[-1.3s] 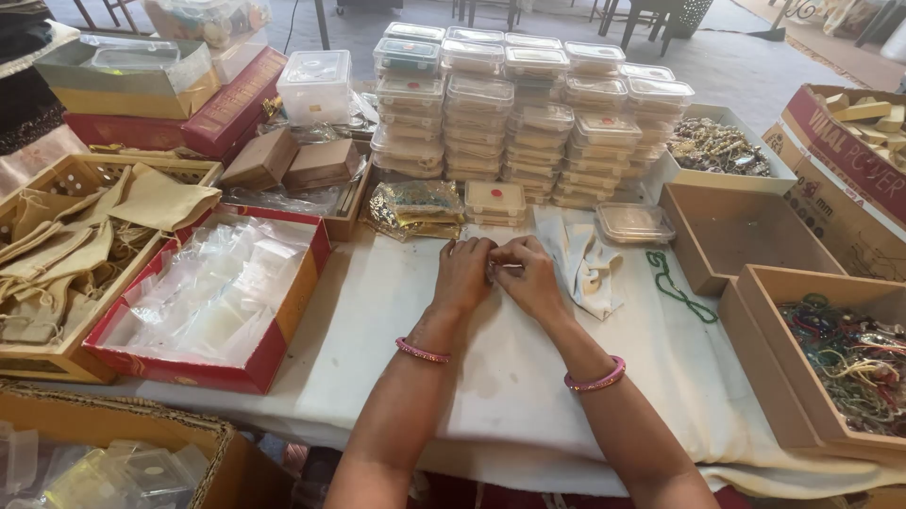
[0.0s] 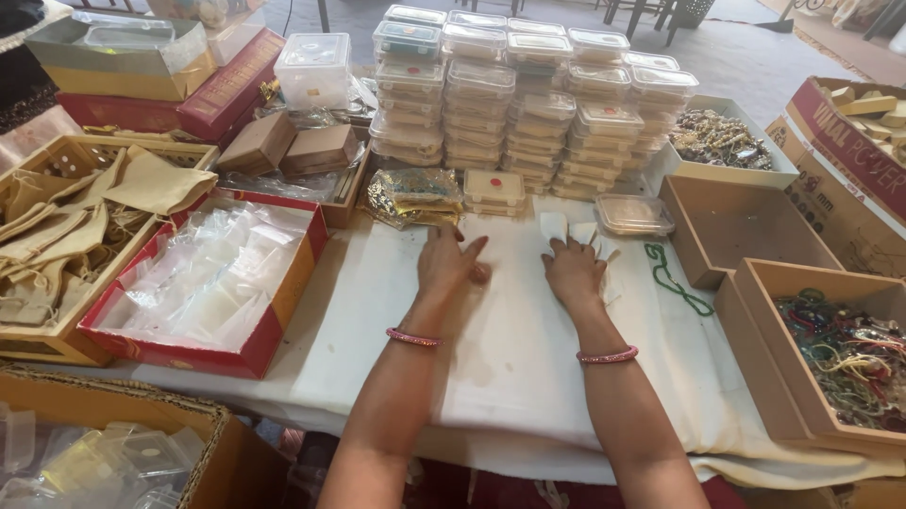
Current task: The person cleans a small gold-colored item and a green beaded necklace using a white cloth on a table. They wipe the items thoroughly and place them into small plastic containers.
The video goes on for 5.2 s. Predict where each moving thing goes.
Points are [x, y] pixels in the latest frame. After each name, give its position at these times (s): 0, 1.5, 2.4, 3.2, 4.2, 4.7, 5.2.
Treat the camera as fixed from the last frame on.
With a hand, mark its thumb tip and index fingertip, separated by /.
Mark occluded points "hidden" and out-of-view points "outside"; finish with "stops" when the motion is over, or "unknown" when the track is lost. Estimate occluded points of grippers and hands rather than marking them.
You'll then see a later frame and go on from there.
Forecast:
white cloth: [578, 240] [507, 269] [569, 260] [580, 254] [565, 254] stops
small round jewelry piece in clear packet: [481, 273] [482, 269] [504, 258] [498, 266] [478, 252] stops
left hand: [485, 242]/[456, 237] [469, 257]/[467, 232] [493, 255]/[490, 229] [476, 253]/[463, 219] [461, 231]/[450, 209] [299, 128]/[269, 98] [40, 273]/[16, 271]
right hand: [545, 259]/[553, 242] [529, 265]/[521, 267] [517, 244]/[514, 241] [565, 257]/[549, 240] [493, 263]/[487, 237] [497, 264]/[499, 238] [503, 265]/[505, 242]

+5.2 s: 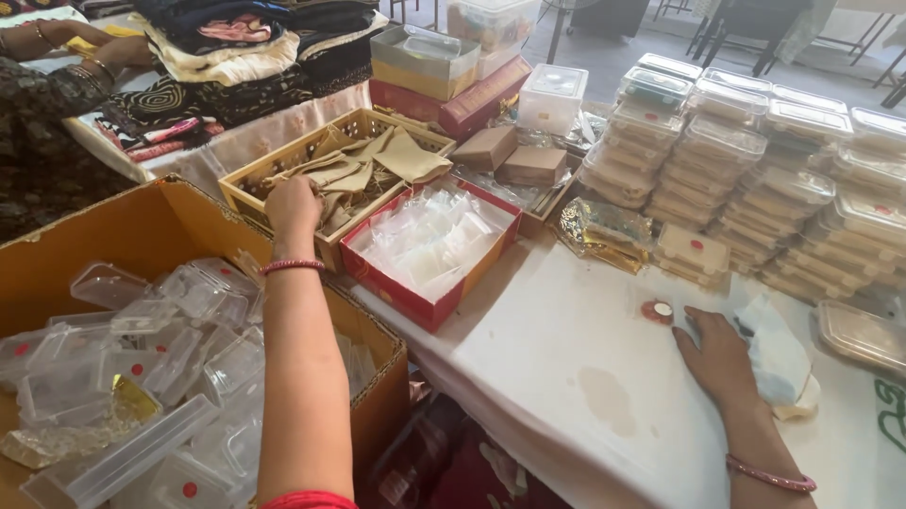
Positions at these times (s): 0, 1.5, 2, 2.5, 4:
tan drawstring pouch: hidden [598, 225] [593, 278] [612, 278] [679, 304]
left hand: [322, 199]/[311, 192] [588, 201]/[591, 185] [595, 239]/[601, 215] [653, 300]/[637, 303] [652, 263]/[658, 274]
right hand: [678, 331]/[688, 308] [640, 328]/[650, 326] [625, 329]/[643, 327] [699, 298]/[696, 299] [708, 295]/[711, 285]

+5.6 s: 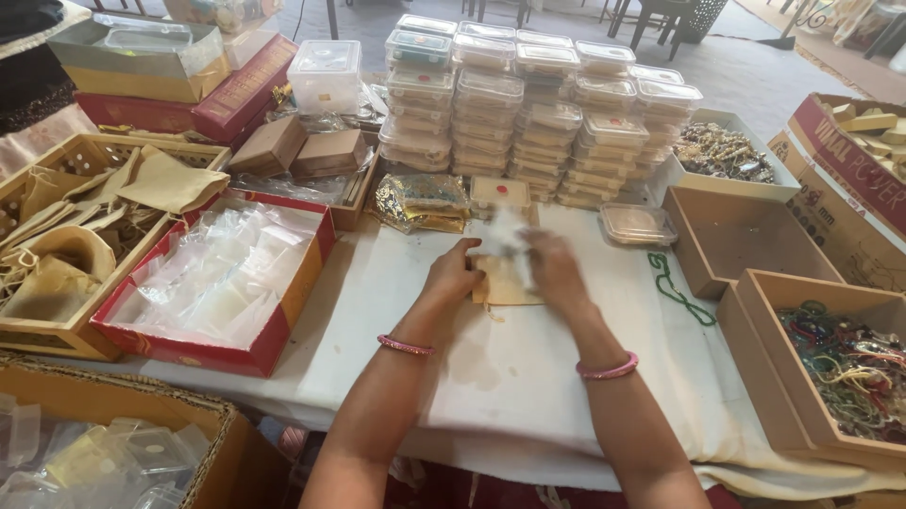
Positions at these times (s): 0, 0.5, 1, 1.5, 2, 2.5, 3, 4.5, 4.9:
white cloth: [507, 243] [519, 285] [491, 241] [521, 230] [549, 240] [519, 262] [505, 267] [558, 251] [466, 241]
tan drawstring pouch: [504, 283] [497, 278] [482, 279] [496, 271] [500, 269] [496, 271] [487, 261] [524, 256] [464, 259]
left hand: [481, 274]/[476, 242] [469, 274]/[480, 238] [476, 270]/[459, 233] [482, 276]/[469, 229] [473, 277]/[473, 228] [473, 284]/[475, 220] [499, 292]/[490, 223] [502, 276]/[523, 266] [455, 243]/[439, 222]
right hand: [535, 255]/[522, 233] [540, 291]/[529, 291] [496, 276]/[479, 256] [533, 258]/[524, 241] [549, 264]/[549, 256] [533, 271]/[530, 272] [511, 277]/[503, 274] [581, 242]/[568, 234] [498, 265]/[477, 241]

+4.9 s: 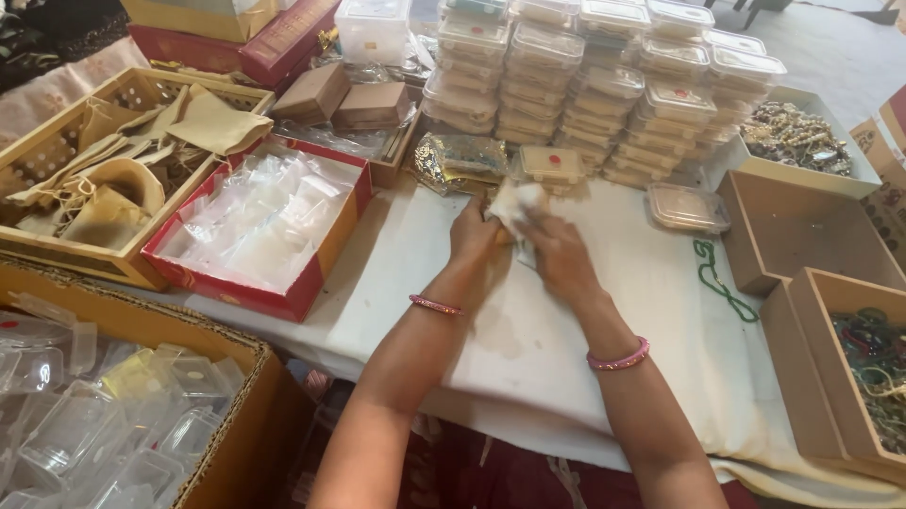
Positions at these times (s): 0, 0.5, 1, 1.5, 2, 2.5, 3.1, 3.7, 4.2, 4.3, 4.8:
white cloth: [520, 212] [578, 200] [634, 211] [658, 222] [655, 228] stops
tan drawstring pouch: [504, 230] [540, 244] [545, 235] [547, 227] [547, 227] [547, 227] [535, 227] [567, 215] [557, 218] [557, 220] [576, 186]
small empty clear plastic container: hidden hidden hidden hidden hidden [98, 383] [416, 252] [450, 208] stops
left hand: [499, 213]/[485, 189] [517, 236]/[497, 181] [516, 231]/[490, 170] [454, 181]/[448, 156] [136, 363]/[99, 346] [151, 401]/[100, 391] [424, 256]/[421, 184] [521, 206]/[520, 184] [535, 223]/[547, 196] [555, 223]/[553, 187] [552, 212]/[552, 202]
right hand: [545, 240]/[527, 212] [588, 222]/[580, 190] [622, 229]/[635, 202] [610, 233]/[623, 215] [591, 232]/[600, 217] [589, 226]/[597, 217] [531, 258]/[545, 223] [560, 242]/[552, 227] [561, 239]/[550, 232] [573, 228]/[564, 216] [607, 218]/[602, 195]

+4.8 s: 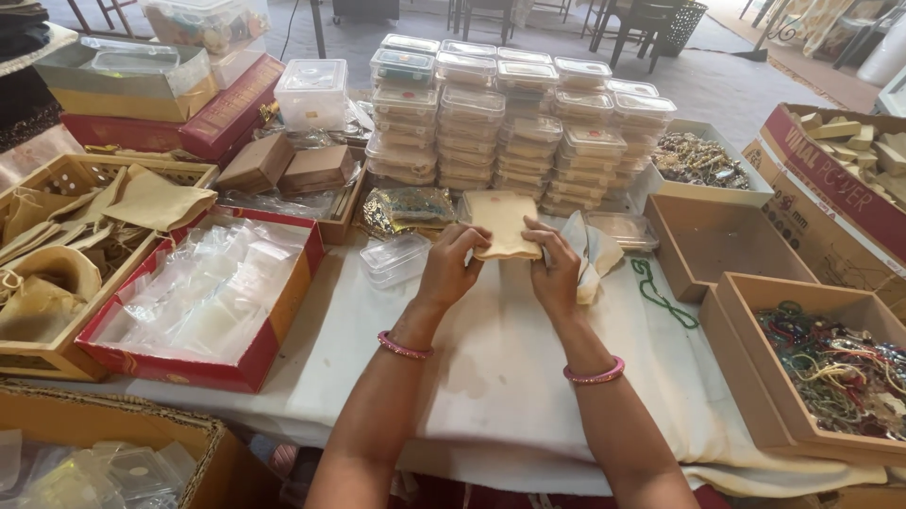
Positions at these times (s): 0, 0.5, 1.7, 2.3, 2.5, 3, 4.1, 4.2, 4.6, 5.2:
white cloth: [589, 254] [589, 254] [557, 248] [524, 222] [510, 237] [524, 242] [511, 224] [515, 220] [463, 295] [502, 272]
tan drawstring pouch: [501, 226] [493, 279] [486, 285] stops
small empty clear plastic container: [395, 259] [395, 259] [410, 252] [497, 281] [496, 269] [504, 256] hidden hidden [442, 247] [497, 258]
left hand: [485, 252]/[483, 243] [471, 287]/[473, 282] [412, 272]/[391, 236] [502, 254]/[520, 263] [499, 252]/[516, 262] [503, 246]/[500, 219] [487, 240]/[502, 233] [489, 240]/[507, 229] [411, 208]/[442, 207] [493, 239]/[512, 230]
right hand: [535, 250]/[526, 231] [516, 305]/[509, 296] [541, 262]/[537, 254] [529, 244]/[533, 210] [525, 244]/[535, 210] [530, 244]/[542, 214] [492, 259]/[514, 217] [486, 265]/[506, 220] [473, 292]/[465, 282] [509, 256]/[524, 243]

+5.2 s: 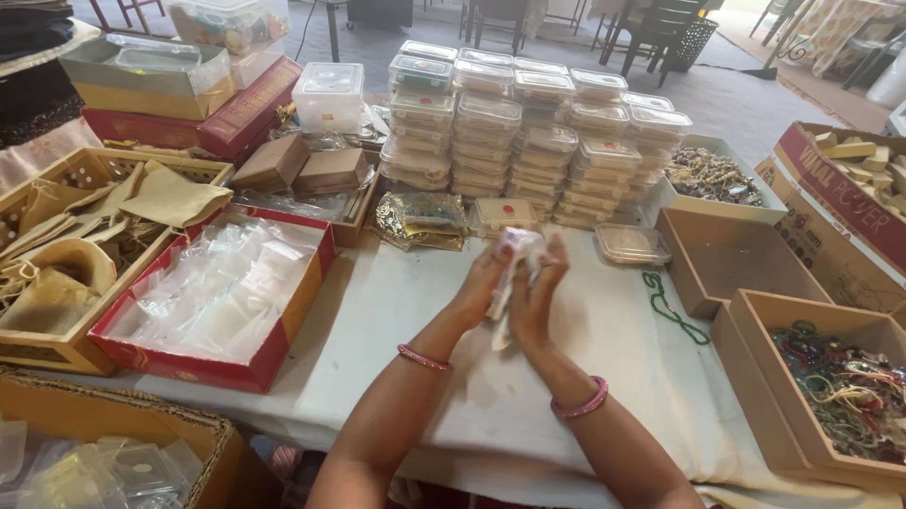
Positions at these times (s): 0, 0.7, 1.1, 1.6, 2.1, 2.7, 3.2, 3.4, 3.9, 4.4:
white cloth: [515, 280] [527, 277] [475, 283] [514, 284] [486, 304] [515, 298] [508, 301] [516, 307] [492, 316] [507, 317]
small empty clear plastic container: [511, 266] [510, 268] [471, 243] [497, 264] [489, 255] [514, 275] [507, 279] [516, 272] [477, 257] [480, 258]
left hand: [507, 247]/[526, 238] [523, 261]/[523, 232] [444, 222]/[472, 217] [511, 254]/[508, 233] [472, 238]/[483, 228] [504, 292]/[517, 251] [504, 289]/[501, 265] [527, 295]/[519, 269] [473, 238]/[475, 232] [473, 235]/[468, 205]
right hand: [523, 264]/[538, 252] [542, 251]/[551, 243] [479, 292]/[471, 276] [521, 259]/[527, 243] [488, 283]/[489, 268] [533, 251]/[518, 230] [529, 251]/[498, 238] [561, 239]/[516, 248] [506, 256]/[489, 249] [501, 260]/[507, 243]

